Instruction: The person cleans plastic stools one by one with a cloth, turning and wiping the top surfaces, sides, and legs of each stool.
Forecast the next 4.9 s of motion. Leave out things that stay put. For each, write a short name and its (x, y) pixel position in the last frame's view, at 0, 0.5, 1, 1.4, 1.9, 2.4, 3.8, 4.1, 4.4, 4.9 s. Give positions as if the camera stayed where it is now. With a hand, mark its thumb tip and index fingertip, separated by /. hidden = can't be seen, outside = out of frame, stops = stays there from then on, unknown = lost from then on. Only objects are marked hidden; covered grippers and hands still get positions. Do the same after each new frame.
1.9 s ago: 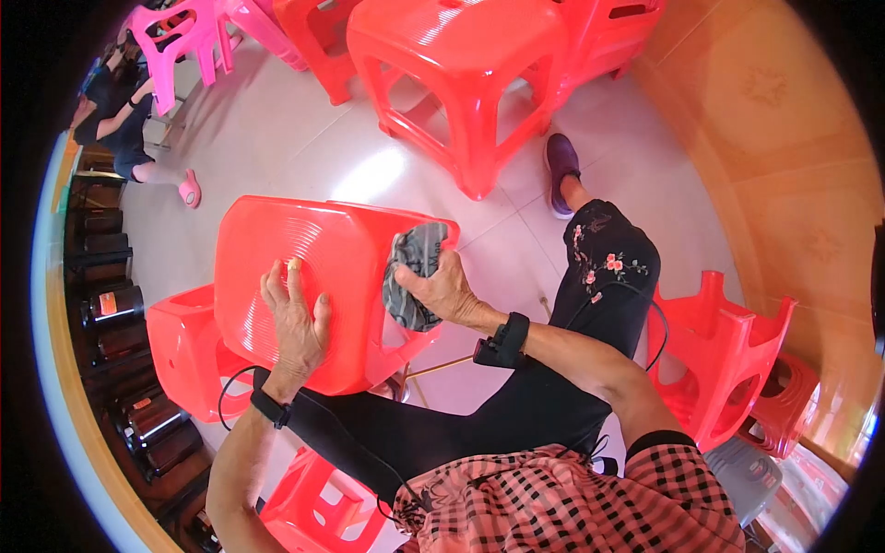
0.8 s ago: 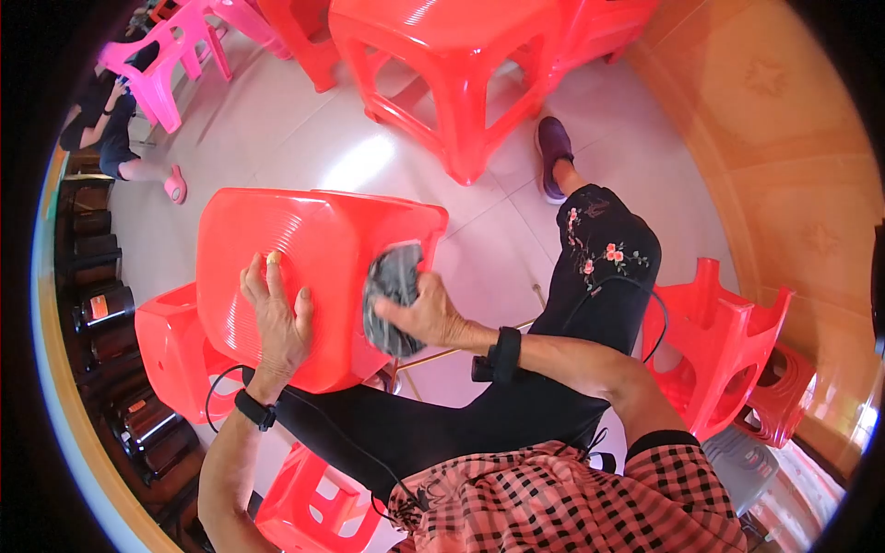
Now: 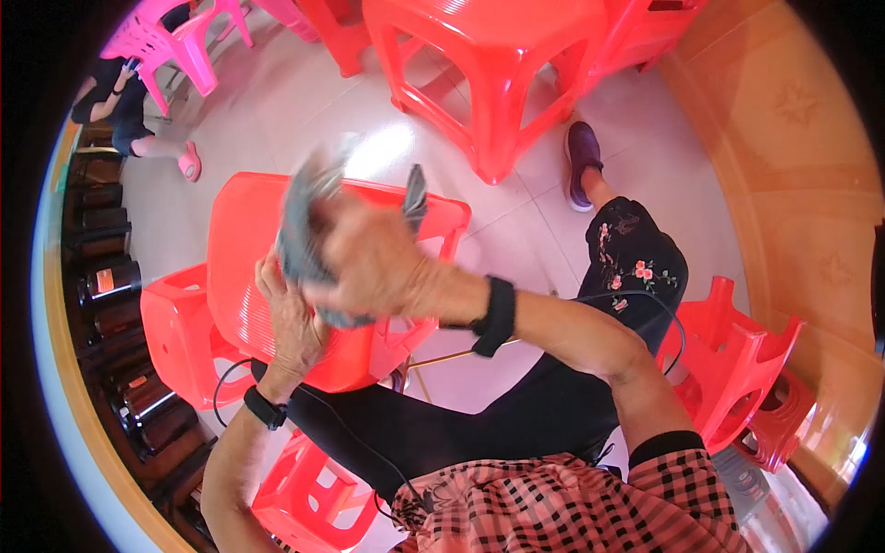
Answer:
red plastic stool: (324, 274) (335, 269) (345, 242) (342, 229) (344, 228) (346, 228) (329, 257) (329, 257) (331, 245) (329, 218)
grey striped cloth: (315, 235) (373, 169) (432, 188) (450, 189) (471, 196) (471, 207) (388, 154) (402, 155) (426, 171) (441, 304)
right hand: (314, 267)/(311, 230) (351, 156)/(371, 150) (417, 171)/(429, 179) (440, 183)/(453, 179) (459, 181)/(473, 183) (463, 190)/(478, 202) (368, 119)/(381, 121) (373, 125)/(397, 126) (407, 143)/(424, 138) (428, 284)/(432, 278)

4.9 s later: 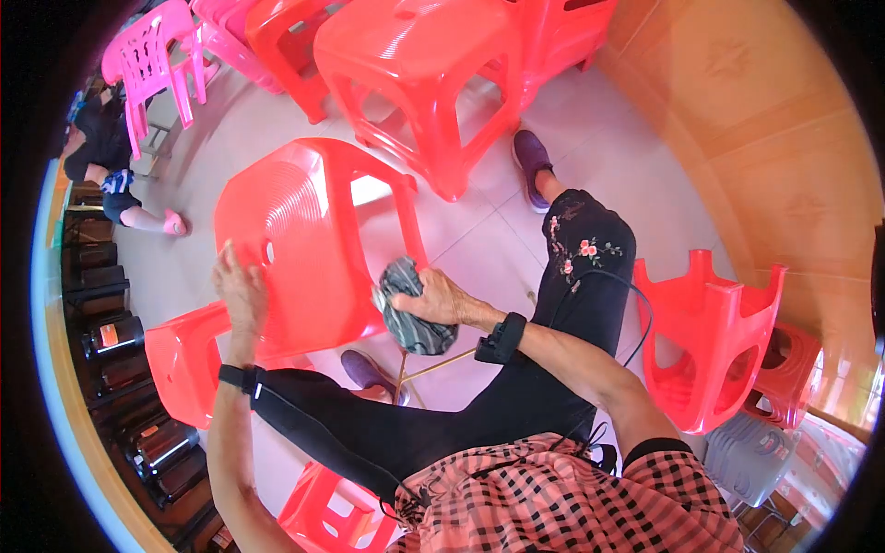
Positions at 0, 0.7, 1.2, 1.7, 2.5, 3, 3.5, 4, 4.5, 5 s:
red plastic stool: (310, 249) (312, 253) (312, 249) (319, 239) (326, 235) (321, 233) (300, 240) (295, 244) stops
grey striped cloth: (412, 308) (352, 200) (438, 305) (395, 199) (436, 247) (434, 262) (433, 296) (382, 275) (290, 162) (306, 227)
left hand: (248, 261)/(230, 244) (313, 281)/(288, 247) (309, 277)/(286, 244) (311, 274)/(289, 241) (305, 265)/(282, 236) (308, 269)/(283, 238) (301, 264)/(278, 231) (303, 259)/(277, 231) (299, 260)/(277, 230) (293, 249)/(272, 221)
right hand: (398, 292)/(402, 288) (332, 198)/(354, 171) (426, 285)/(436, 294) (387, 185)/(396, 182) (428, 224)/(440, 236) (422, 240)/(423, 248) (419, 280)/(432, 291) (347, 236)/(351, 254) (277, 173)/(293, 137) (295, 244)/(297, 197)

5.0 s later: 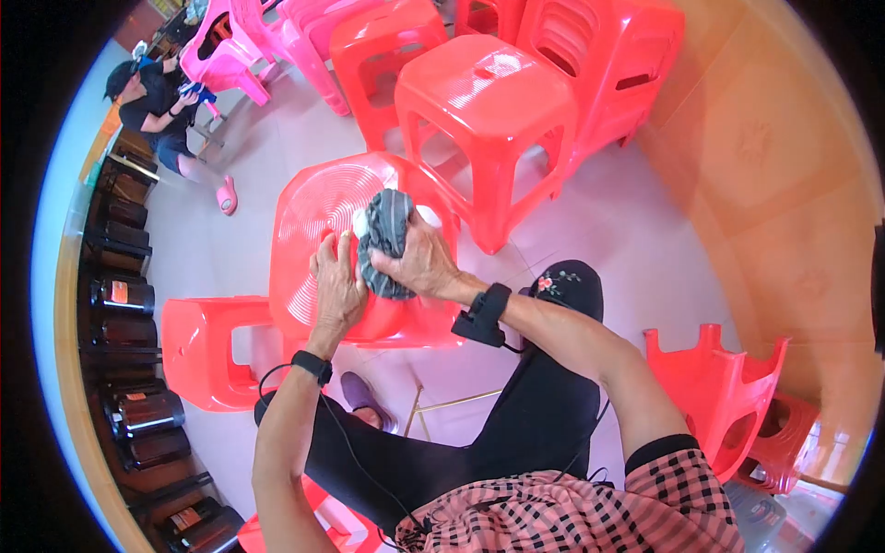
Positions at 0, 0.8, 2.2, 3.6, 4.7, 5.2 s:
red plastic stool: (357, 254) (353, 302) (368, 262) (363, 264) (332, 290) (334, 295)
grey striped cloth: (386, 242) (434, 237) (443, 238) (460, 270) (389, 210) (424, 228)
left hand: (359, 261)/(345, 230) (340, 343)/(325, 303) (390, 305)/(367, 257) (383, 298)/(366, 251) (390, 283)/(364, 239) (330, 272)/(296, 246)
right hand: (374, 254)/(382, 213) (428, 213)/(429, 222) (430, 228)/(442, 235) (453, 244)/(457, 262) (372, 198)/(394, 196) (437, 189)/(425, 205)

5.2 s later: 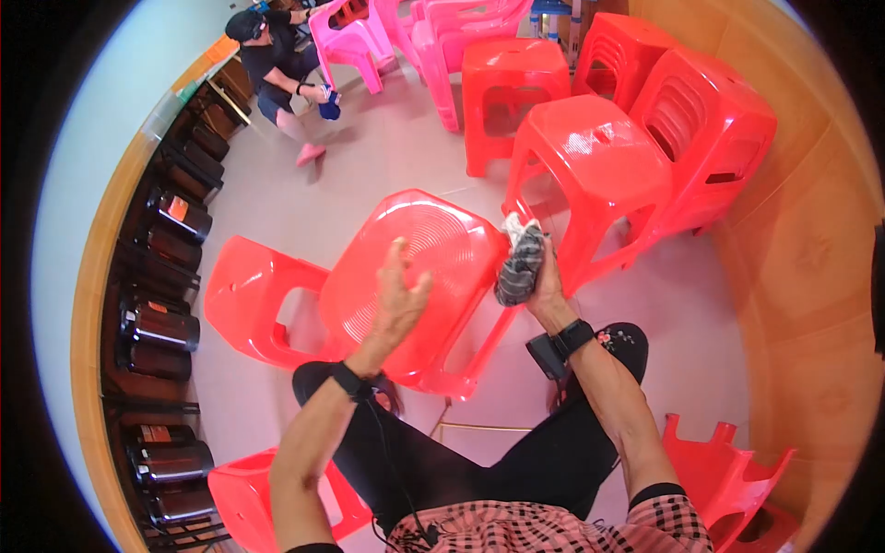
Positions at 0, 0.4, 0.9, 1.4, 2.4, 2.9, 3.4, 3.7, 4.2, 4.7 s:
red plastic stool: (418, 293) (417, 289) (423, 288) (423, 259) (406, 289) (408, 300) (417, 299) (413, 299) stops
grey striped cloth: (520, 261) (512, 242) (506, 251) (517, 257) (497, 352) (523, 290) (518, 265) (488, 257) stops
left hand: (428, 271)/(403, 236) (345, 328)/(316, 305) (370, 343)/(378, 342) (349, 279)/(351, 284) (452, 270)/(440, 232) (462, 288)/(453, 250) (464, 291)/(457, 251) unknown
right hand: (541, 230)/(527, 241) (509, 222)/(512, 217) (506, 227)/(502, 233) (512, 235)/(516, 228) (485, 348)/(466, 337) (525, 261)/(514, 262) (515, 257)/(519, 249) (474, 249)/(489, 237) (478, 250)/(489, 247) (480, 268)/(488, 252)

